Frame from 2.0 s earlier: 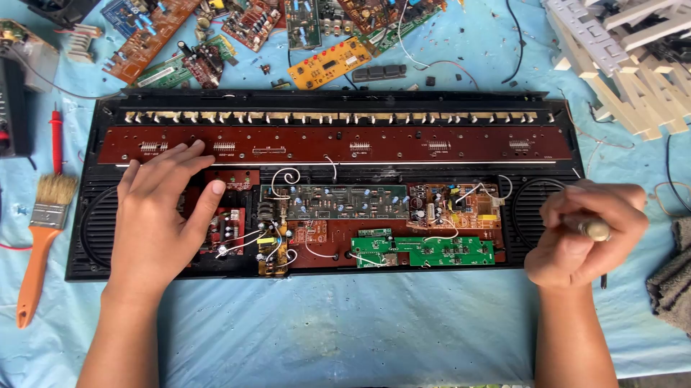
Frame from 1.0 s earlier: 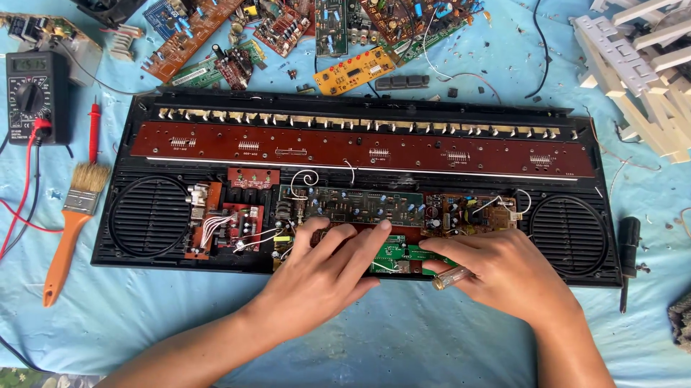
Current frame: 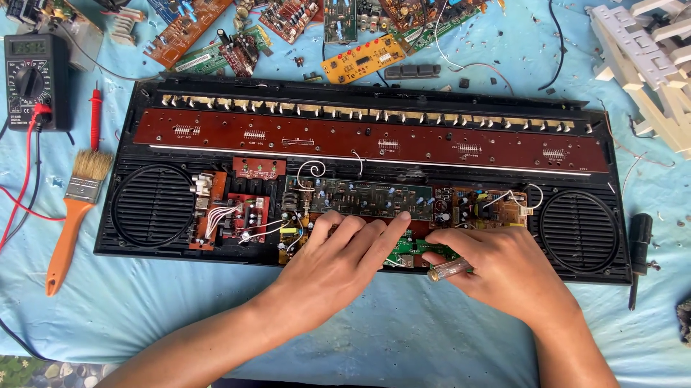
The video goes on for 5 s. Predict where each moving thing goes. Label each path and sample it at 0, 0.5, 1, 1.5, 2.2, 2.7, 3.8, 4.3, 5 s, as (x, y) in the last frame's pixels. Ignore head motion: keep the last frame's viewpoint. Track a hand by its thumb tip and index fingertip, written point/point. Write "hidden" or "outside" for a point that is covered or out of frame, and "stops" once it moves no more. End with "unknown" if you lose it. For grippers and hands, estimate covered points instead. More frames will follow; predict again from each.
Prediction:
left hand: (355, 241)/(401, 217) (360, 241)/(408, 218) (362, 241)/(410, 220) (366, 241)/(407, 220) (379, 258)/(404, 212) (383, 253)/(409, 213) (379, 251)/(408, 214) (377, 252)/(405, 213) (381, 256)/(400, 213)

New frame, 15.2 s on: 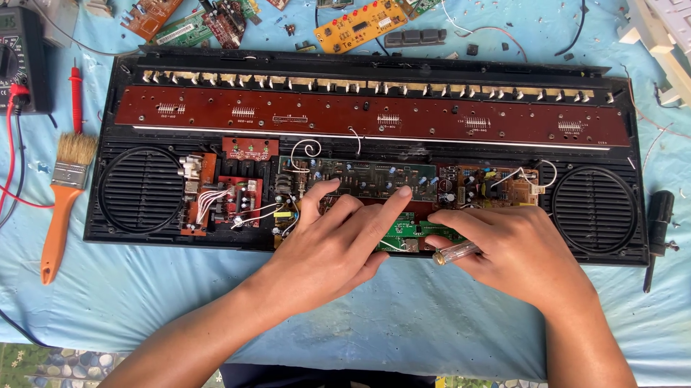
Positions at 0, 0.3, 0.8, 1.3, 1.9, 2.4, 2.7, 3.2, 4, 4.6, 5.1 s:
clear-handled screwdriver with brass cap: (456, 252) (455, 253) (454, 251) (452, 251) (450, 252) (450, 251) (451, 252) (454, 251) (453, 251) (454, 252) (516, 258)
left hand: (381, 247)/(402, 194) (380, 240)/(403, 192) (384, 244)/(405, 192) (381, 234)/(406, 194) (380, 228)/(408, 194) (375, 226)/(409, 195) (373, 225)/(408, 196) (378, 224)/(413, 195) (362, 223)/(404, 195) (360, 224)/(402, 195) (372, 237)/(402, 196)
right hand: (433, 244)/(436, 219) (432, 243)/(435, 220) (431, 242)/(437, 223) (430, 242)/(435, 224) (428, 243)/(430, 221) (430, 241)/(433, 223) (430, 241)/(434, 221) (433, 240)/(436, 221) (434, 241)/(438, 222) (434, 241)/(437, 221) (482, 219)/(489, 212)

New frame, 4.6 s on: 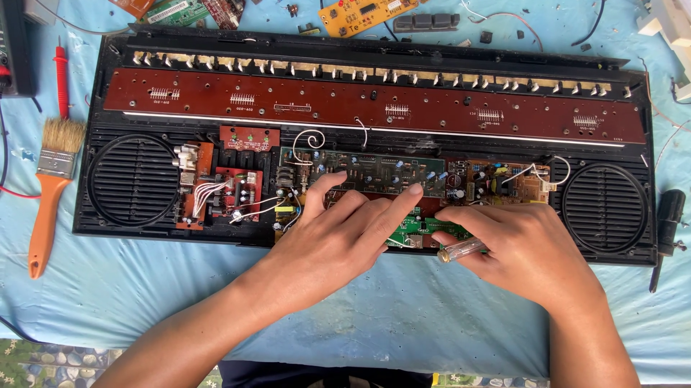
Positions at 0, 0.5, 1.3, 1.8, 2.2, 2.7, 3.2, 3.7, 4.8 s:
clear-handled screwdriver with brass cap: (461, 250) (528, 258) (583, 243) (479, 264) (461, 251) (456, 253) (455, 254) (456, 254) (633, 237)
left hand: (365, 220)/(412, 192) (378, 233)/(412, 193) (377, 235)/(413, 193) (377, 237)/(411, 190) (374, 228)/(414, 191) (375, 226)/(414, 191) (376, 227)/(415, 192) (377, 224)/(419, 193) (354, 221)/(361, 217)
right hand: (441, 238)/(444, 217) (494, 218)/(501, 210) (557, 194)/(551, 191) (447, 257)/(457, 231) (438, 244)/(446, 216) (436, 239)/(441, 218) (436, 239)/(440, 218) (437, 237)/(440, 218) (615, 184)/(607, 196)

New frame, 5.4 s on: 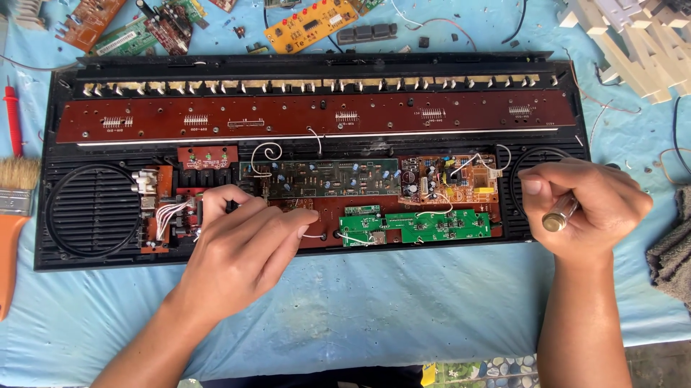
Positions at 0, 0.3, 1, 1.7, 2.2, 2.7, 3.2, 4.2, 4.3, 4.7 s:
clear-handled screwdriver with brass cap: (561, 213) (564, 212) (556, 212) (555, 212) (497, 222) (483, 228) (483, 228) (533, 206) (531, 208) (513, 214)
left hand: (301, 223)/(308, 220) (300, 223)/(309, 225) (299, 224)/(306, 226) (295, 226)/(305, 228) (299, 228)/(308, 230) (301, 231)/(310, 232) stops
right hand: (538, 166)/(534, 178) (537, 166)/(535, 175) (528, 168)/(527, 179) (526, 168)/(525, 180) (478, 245)/(492, 209) (475, 242)/(486, 219) (475, 242)/(487, 220) (505, 224)/(529, 200) (500, 220)/(512, 208) (512, 218)/(486, 211)

